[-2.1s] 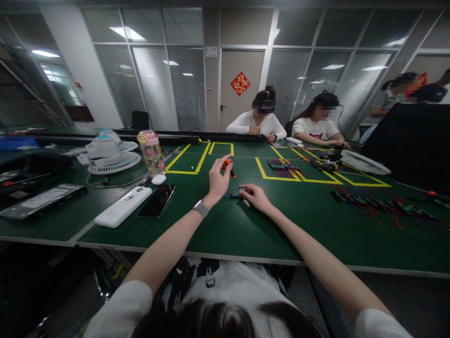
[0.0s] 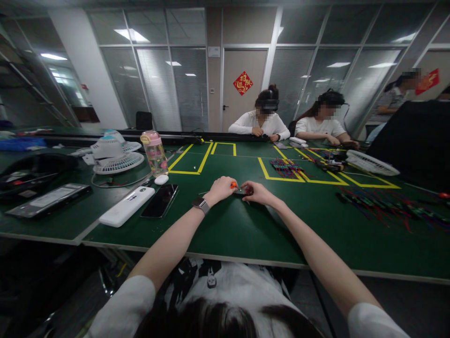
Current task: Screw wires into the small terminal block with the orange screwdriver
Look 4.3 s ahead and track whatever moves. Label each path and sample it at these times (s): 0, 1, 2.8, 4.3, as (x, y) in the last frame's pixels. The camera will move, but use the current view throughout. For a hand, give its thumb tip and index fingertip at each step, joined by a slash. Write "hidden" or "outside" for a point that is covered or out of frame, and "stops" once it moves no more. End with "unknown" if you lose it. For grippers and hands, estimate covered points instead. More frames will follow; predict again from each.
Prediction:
small terminal block with wires: (240, 192) (241, 193) (336, 196) hidden
left hand: (237, 189)/(237, 189) (238, 179)/(238, 181) stops
right hand: (244, 200)/(241, 189) (242, 196)/(239, 194) (334, 197)/(344, 201) (297, 172)/(299, 169)

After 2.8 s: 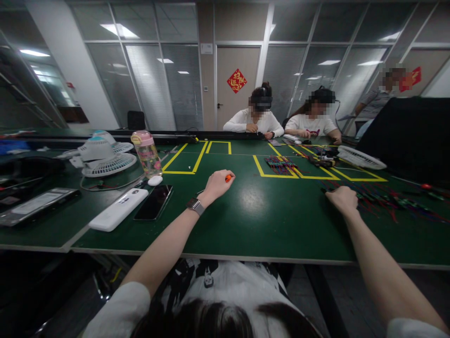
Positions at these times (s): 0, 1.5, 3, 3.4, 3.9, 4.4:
orange screwdriver: (228, 178) (230, 182) (234, 186) (228, 173) stops
small terminal block with wires: hidden (291, 168) (255, 170) (240, 194) (236, 202) (236, 203)
left hand: (234, 178)/(235, 179) (234, 180)/(236, 181) (237, 186)/(238, 186) (232, 170)/(236, 166) (231, 163)/(231, 162) (234, 165)/(234, 163)
right hand: (326, 192)/(336, 195) (291, 169)/(293, 165) (255, 173)/(253, 168) (244, 197)/(239, 190) (240, 205)/(235, 196) (240, 206)/(236, 197)

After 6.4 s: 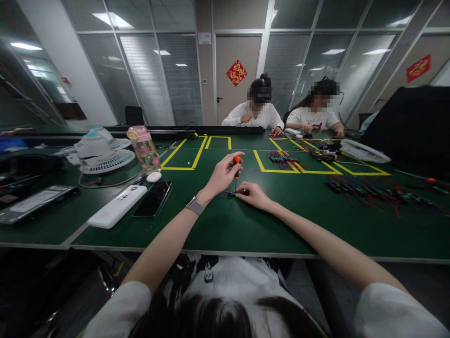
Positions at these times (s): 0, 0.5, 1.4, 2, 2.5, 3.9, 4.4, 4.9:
left hand: (241, 166)/(246, 156) (240, 164)/(244, 157) (239, 160)/(242, 158) (236, 159)/(243, 152) (226, 157)/(233, 149) (239, 163)/(238, 158) (244, 165)/(243, 158) (244, 166)/(243, 158)

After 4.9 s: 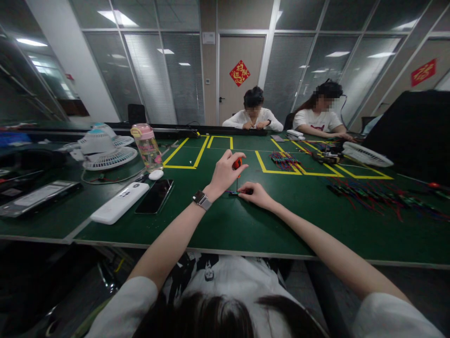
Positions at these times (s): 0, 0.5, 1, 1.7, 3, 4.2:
left hand: (246, 166)/(245, 158) (242, 161)/(241, 154) (245, 163)/(243, 158) (242, 163)/(243, 155) (243, 162)/(244, 154) (235, 156)/(242, 152)

